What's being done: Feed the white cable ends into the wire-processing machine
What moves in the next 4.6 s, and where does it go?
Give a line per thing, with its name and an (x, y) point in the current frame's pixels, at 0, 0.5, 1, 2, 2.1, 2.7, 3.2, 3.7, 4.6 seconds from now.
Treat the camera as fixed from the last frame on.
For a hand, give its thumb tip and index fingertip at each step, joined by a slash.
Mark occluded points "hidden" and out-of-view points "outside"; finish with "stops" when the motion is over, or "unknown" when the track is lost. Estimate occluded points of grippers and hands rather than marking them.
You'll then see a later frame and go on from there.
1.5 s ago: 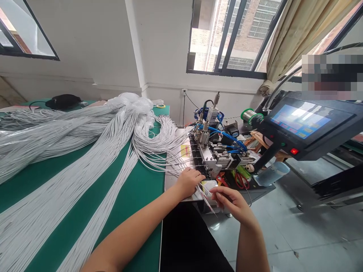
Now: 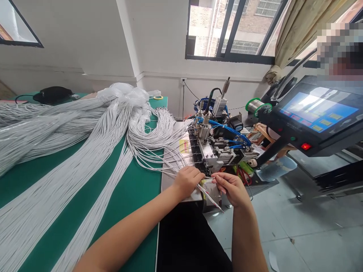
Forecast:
single white cable: (208, 178) (209, 174) (207, 173) (208, 172) (209, 174) (194, 163) stops
right hand: (216, 177)/(211, 176) (215, 175)/(213, 174) (213, 172)/(213, 175) (214, 172)/(215, 180) (216, 175)/(217, 182) (217, 190)/(214, 189) (206, 189)/(201, 186) (211, 184)/(206, 179) (208, 185)/(205, 181)

